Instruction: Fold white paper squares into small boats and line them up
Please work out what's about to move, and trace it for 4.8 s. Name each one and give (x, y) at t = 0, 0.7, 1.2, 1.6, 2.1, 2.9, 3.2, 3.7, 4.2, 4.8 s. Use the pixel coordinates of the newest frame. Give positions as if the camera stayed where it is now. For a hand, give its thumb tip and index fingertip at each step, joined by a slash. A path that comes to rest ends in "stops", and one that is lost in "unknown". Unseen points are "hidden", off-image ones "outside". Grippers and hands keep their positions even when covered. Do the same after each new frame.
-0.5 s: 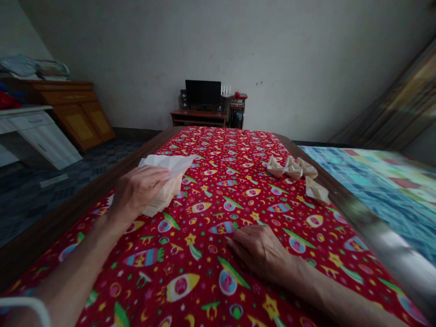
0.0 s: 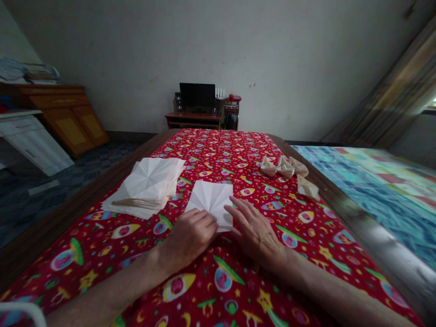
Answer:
white creased paper square: (211, 203) (225, 210) (225, 217) (225, 204) (224, 202) stops
left hand: (218, 229)/(215, 232) (200, 222)/(215, 217) (205, 224)/(214, 224) (206, 211)/(204, 217) (208, 207)/(200, 213) (218, 215)/(228, 206) (222, 219)/(229, 208) (223, 223)/(233, 213) (224, 224)/(234, 214) (222, 227)/(231, 213)
right hand: (233, 226)/(224, 213) (253, 225)/(243, 226) (247, 229)/(239, 226) (246, 211)/(249, 221) (243, 205)/(249, 214) (242, 204)/(249, 213) (242, 204)/(249, 213) (242, 204)/(248, 212) (239, 212)/(233, 196) (233, 246)/(227, 212)

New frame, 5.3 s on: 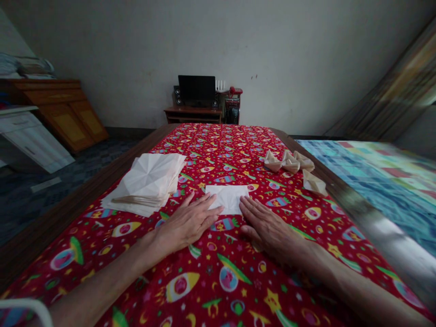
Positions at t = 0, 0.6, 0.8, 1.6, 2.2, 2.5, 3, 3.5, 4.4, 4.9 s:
white creased paper square: (228, 199) (228, 199) (227, 199) (228, 196) (227, 199) (227, 200) (226, 198) (227, 196) (225, 205) (220, 204)
left hand: (216, 219)/(225, 208) (221, 208)/(223, 190) (216, 207)/(217, 188) (216, 211)/(220, 195) (216, 213)/(216, 188) (210, 213)/(212, 186) (207, 205)/(210, 191) (199, 197)/(214, 188) (209, 207)/(222, 210) (208, 213)/(216, 213)
right hand: (242, 228)/(238, 205) (240, 207)/(237, 191) (241, 207)/(238, 191) (223, 230)/(217, 215) (244, 224)/(238, 222) (257, 223)/(248, 220) (228, 220)/(225, 215) (227, 213)/(224, 213) (243, 207)/(241, 216) (241, 217)/(232, 213)

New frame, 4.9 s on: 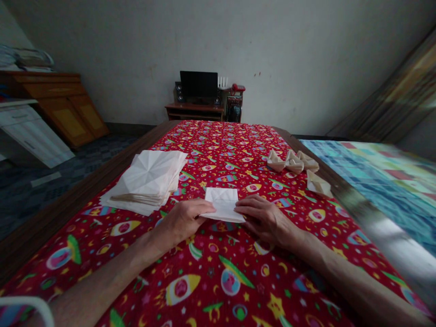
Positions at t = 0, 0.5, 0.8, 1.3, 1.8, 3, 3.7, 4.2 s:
left hand: (209, 213)/(217, 213) (209, 201)/(203, 210) (210, 201)/(203, 208) (209, 199)/(207, 196) (222, 214)/(230, 204) (221, 216)/(232, 205) (222, 216)/(231, 205) (211, 219)/(220, 205)
right hand: (244, 218)/(234, 214) (239, 205)/(241, 211) (239, 204)/(241, 207) (238, 201)/(244, 209) (239, 200)/(244, 207) (238, 199)/(243, 206) (235, 229)/(224, 214) (247, 225)/(234, 209)

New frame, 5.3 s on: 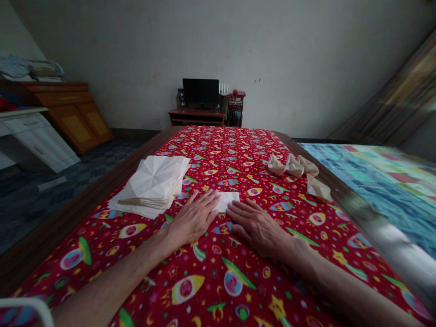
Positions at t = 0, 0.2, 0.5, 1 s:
right hand: (233, 227)/(225, 214) (236, 230)/(227, 220) (241, 212)/(239, 212) (235, 208)/(243, 207)

